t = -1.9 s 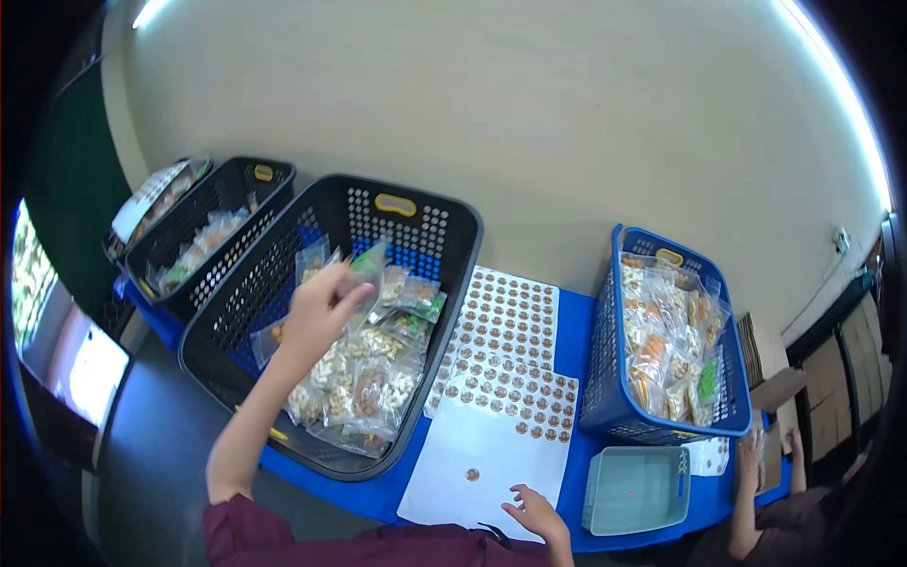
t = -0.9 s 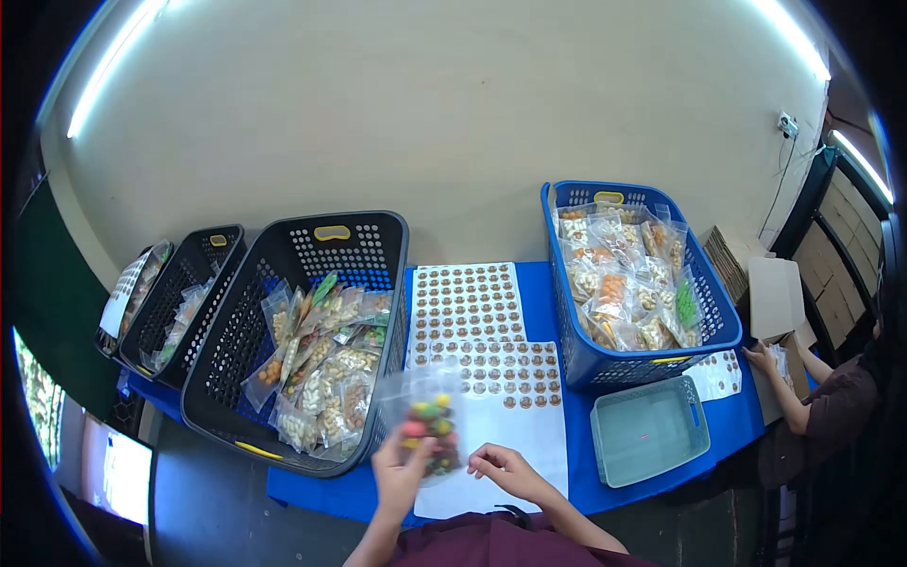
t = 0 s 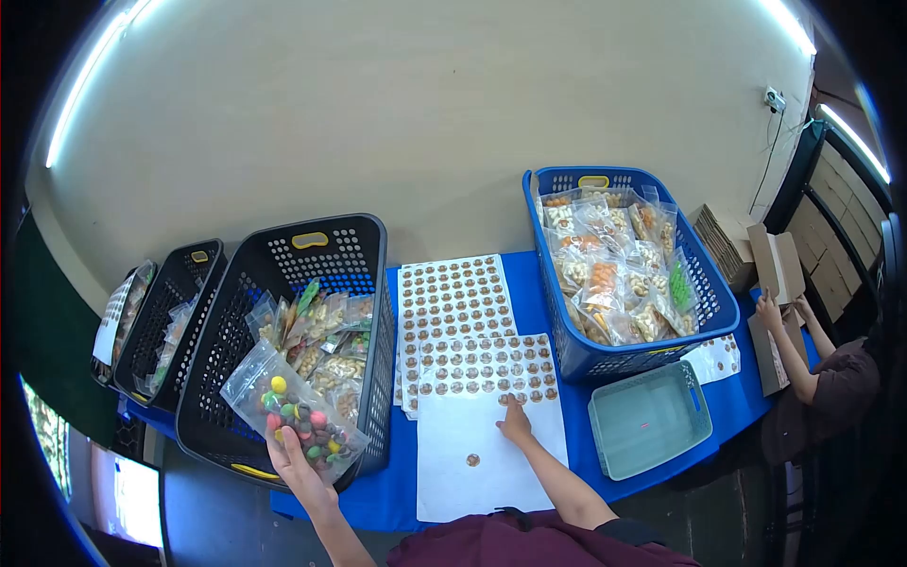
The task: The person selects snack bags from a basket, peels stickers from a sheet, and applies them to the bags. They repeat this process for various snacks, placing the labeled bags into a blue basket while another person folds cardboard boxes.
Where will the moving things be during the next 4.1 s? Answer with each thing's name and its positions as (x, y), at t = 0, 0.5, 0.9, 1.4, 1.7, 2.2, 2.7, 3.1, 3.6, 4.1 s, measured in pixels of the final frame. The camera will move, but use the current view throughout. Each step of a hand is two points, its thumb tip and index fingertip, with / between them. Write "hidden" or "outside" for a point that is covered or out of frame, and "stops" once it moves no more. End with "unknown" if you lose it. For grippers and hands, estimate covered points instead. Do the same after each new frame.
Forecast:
clear bag of multicolored candies: (295, 414) (302, 410) (307, 415) (312, 413) (320, 410) (322, 410) (324, 409) (321, 420) (453, 424) (494, 407)
round brown sticker: (505, 400) (505, 400) (505, 400) (505, 400) (505, 400) (499, 406) (499, 411) (504, 422) (532, 434) (533, 413)
left hand: (284, 430)/(276, 413) (299, 433)/(289, 416) (310, 434)/(297, 418) (320, 433)/(302, 417) (327, 430)/(310, 412) (329, 431)/(310, 415) (334, 433)/(312, 418) (315, 436)/(308, 417) (448, 440)/(458, 440) (486, 419)/(498, 409)
right hand: (497, 424)/(512, 396) (497, 423)/(514, 398) (498, 424)/(514, 399) (498, 423)/(512, 402) (498, 424)/(507, 403) (497, 427)/(500, 409) (498, 427)/(500, 413) (502, 446)/(506, 425) (538, 439)/(538, 437) (548, 420)/(550, 412)

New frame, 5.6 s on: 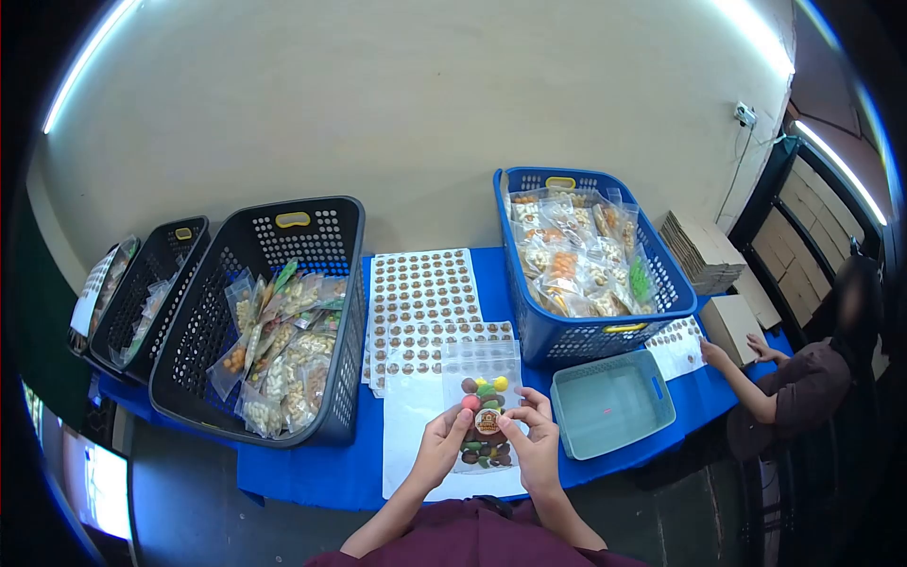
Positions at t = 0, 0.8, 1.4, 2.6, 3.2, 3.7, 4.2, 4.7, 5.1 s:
clear bag of multicolored candies: (482, 408) (570, 389) (635, 384) (636, 388) (629, 391) (631, 394) (632, 393) (666, 396) (667, 399)
round brown sticker: (488, 421) (576, 400) (640, 394) (637, 400) (632, 406) (635, 406) (636, 404) (668, 409) (668, 413)
left hand: (467, 411)/(482, 404) (573, 408)/(568, 392) (635, 399)/(632, 388) (630, 395)/(627, 395) (632, 401)/(630, 406) (628, 404)/(626, 403) (631, 410)/(626, 404) (666, 411)/(664, 407) (663, 404)/(663, 407)
right hand: (502, 422)/(503, 420) (591, 400)/(598, 393) (649, 395)/(639, 384) (645, 390)/(638, 381) (635, 407)/(624, 393) (643, 408)/(630, 393) (645, 403)/(632, 390) (675, 399)/(664, 397) (679, 399)/(668, 401)

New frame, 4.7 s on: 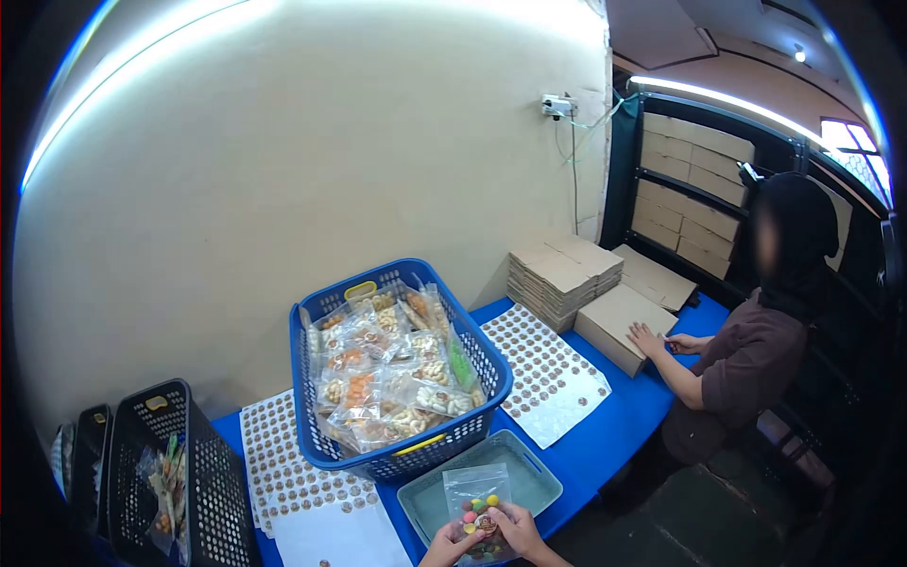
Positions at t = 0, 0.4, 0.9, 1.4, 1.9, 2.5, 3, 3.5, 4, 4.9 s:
clear bag of multicolored candies: (479, 510) (484, 511) (455, 510) (436, 523) (405, 534) (378, 533) (393, 563) (438, 545) (355, 524) (366, 507)
round brown sticker: (486, 523) (491, 525) (461, 524) (440, 541) hidden hidden hidden hidden hidden (363, 524)
left hand: (478, 528)/(483, 520) (477, 519)/(487, 518) (450, 520)/(443, 510) (389, 506)/(401, 506) (379, 519)/(385, 522) (331, 518)/(335, 523) (362, 532)/(373, 534) (424, 542)/(421, 539) (316, 520)/(328, 529) (359, 534)/(370, 523)
right hand: (489, 512)/(483, 509) (495, 511)/(490, 511) (459, 528)/(457, 516) (437, 546)/(430, 528) (437, 539)/(432, 510) (389, 549)/(404, 545) outside/(396, 549) (432, 543)/(438, 539) (443, 554)/(450, 551) (401, 564)/(391, 522)

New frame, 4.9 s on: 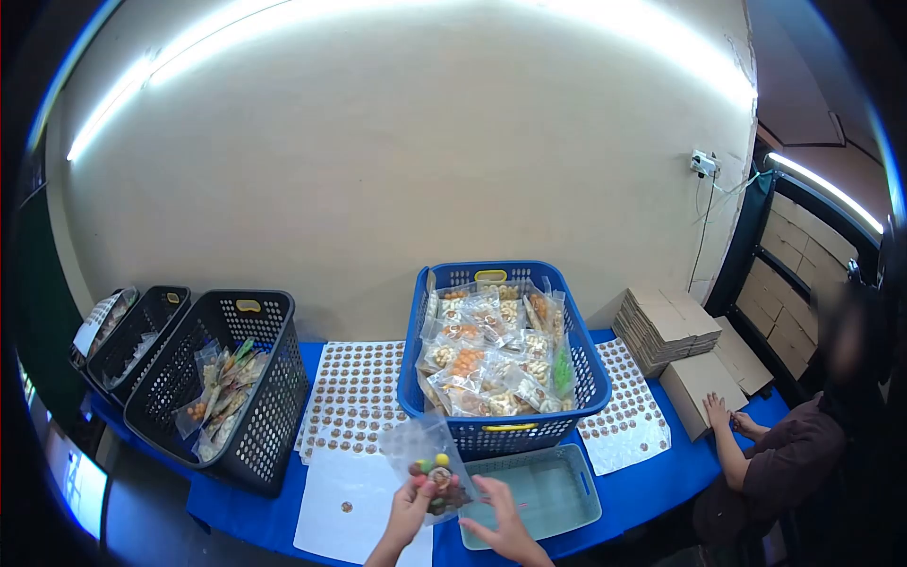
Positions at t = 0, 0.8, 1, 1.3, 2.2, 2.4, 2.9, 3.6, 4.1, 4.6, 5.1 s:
clear bag of multicolored candies: (429, 468) (445, 442) (607, 420) (626, 437) (530, 375) (508, 367) stops
clear bag of white oblong snacks: hidden hidden hidden hidden hidden hidden hidden hidden hidden (205, 441) (315, 425)
round brown sticker: (441, 478) (426, 446) (557, 429) (549, 458) hidden hidden hidden hidden hidden hidden hidden
left hand: (435, 485)/(445, 480) (348, 470)/(367, 467) (317, 458)/(330, 457) (274, 454)/(284, 452) (208, 426)/(212, 424) (210, 425)/(213, 423) (180, 373)/(184, 372) (232, 428)/(229, 431) (222, 435)/(219, 431) (216, 413)/(213, 413) (271, 452)/(271, 438)
right hand: (461, 525)/(473, 482) (445, 482)/(444, 477) (522, 476)/(531, 460) (505, 491)/(525, 471) (464, 419)/(477, 416) (435, 434)/(438, 438) (437, 452)/(436, 454) (360, 435)/(360, 434) (336, 462)/(338, 462) (342, 467)/(342, 466) (306, 463)/(310, 457)

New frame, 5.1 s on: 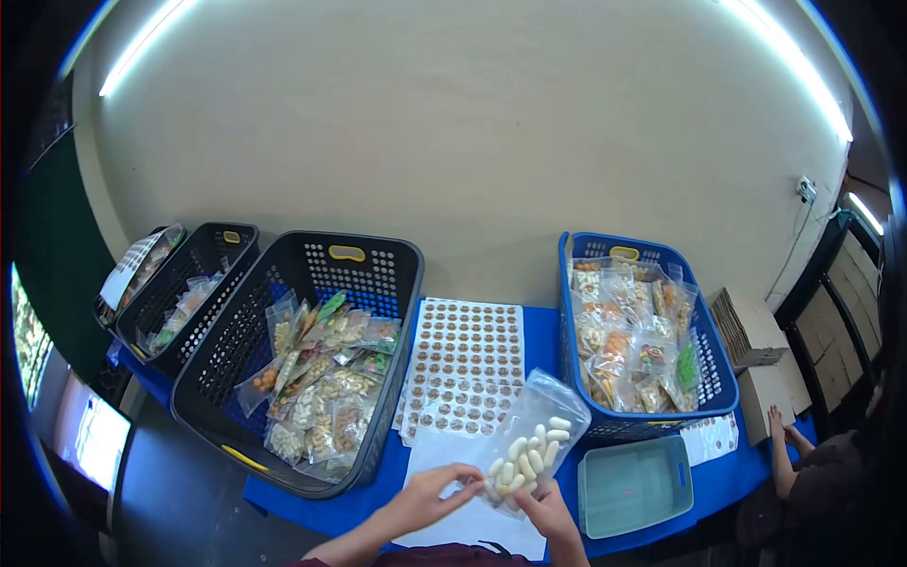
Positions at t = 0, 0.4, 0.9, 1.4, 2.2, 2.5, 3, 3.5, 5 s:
clear bag of white oblong snacks: (531, 444) (464, 473) (334, 412) (341, 409) (341, 408) (349, 410) (454, 452) (473, 467) (467, 470)
round brown sticker: (515, 446) (515, 446) (515, 446) (515, 446) (516, 455) (521, 453) (502, 459) (479, 485) (469, 478)
left hand: (474, 488)/(472, 469) (456, 489)/(457, 468) (334, 424)/(334, 414) (351, 425)/(347, 409) (353, 424)/(345, 408) (360, 427)/(355, 410) (445, 456)/(457, 452) (465, 476)/(475, 471) (466, 488)/(471, 470)
right hand: (510, 490)/(504, 477) (464, 512)/(461, 513) (493, 494)/(505, 481) (501, 465)/(524, 444) (504, 464)/(514, 457) (522, 453)/(524, 452) (509, 460)/(511, 449) (491, 486)/(495, 483) (479, 473)/(480, 469)

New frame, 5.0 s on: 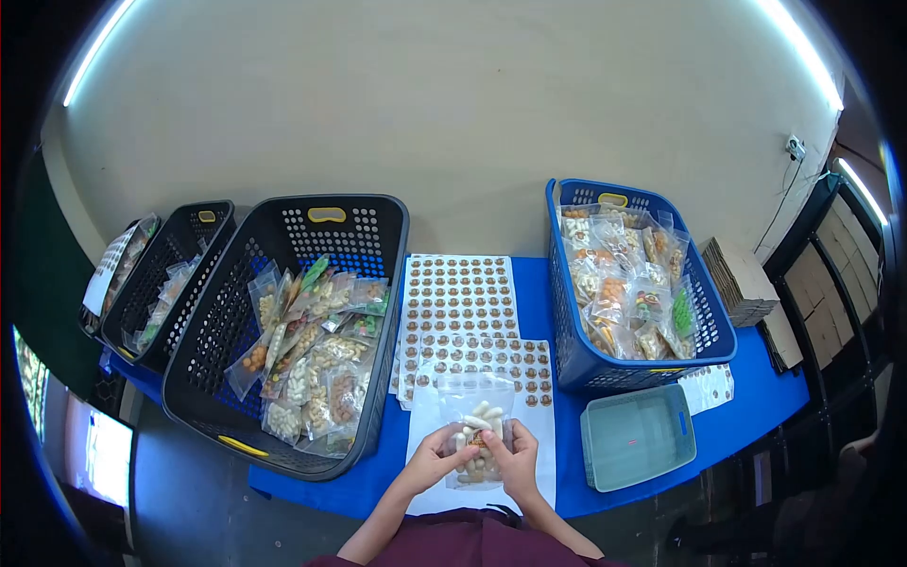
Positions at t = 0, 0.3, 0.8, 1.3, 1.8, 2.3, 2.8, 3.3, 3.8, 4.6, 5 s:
clear bag of white oblong snacks: (475, 431) (483, 436) (474, 420) (489, 433) (500, 437) (492, 447) (497, 469) (508, 471) (542, 435) (646, 397) (637, 414)
round brown sticker: (478, 439) (484, 443) (478, 429) (491, 439) (501, 439) (492, 452) (498, 468) (510, 467) hidden hidden hidden
left hand: (475, 451)/(478, 431) (485, 451)/(483, 434) (482, 438)/(478, 423) (481, 436)/(486, 431) (492, 455)/(490, 445) (483, 456)/(479, 456) (488, 472)/(491, 469) (500, 472)/(503, 472) (541, 453)/(541, 451) (638, 408)/(635, 406) (627, 406)/(629, 412)
right hand: (487, 433)/(488, 429) (489, 432)/(488, 427) (496, 428)/(499, 411) (495, 453)/(489, 439) (506, 449)/(498, 440) (503, 460)/(493, 449) (514, 460)/(496, 460) (520, 465)/(509, 464) (543, 463)/(540, 454) (646, 422)/(640, 409) (644, 435)/(641, 420)

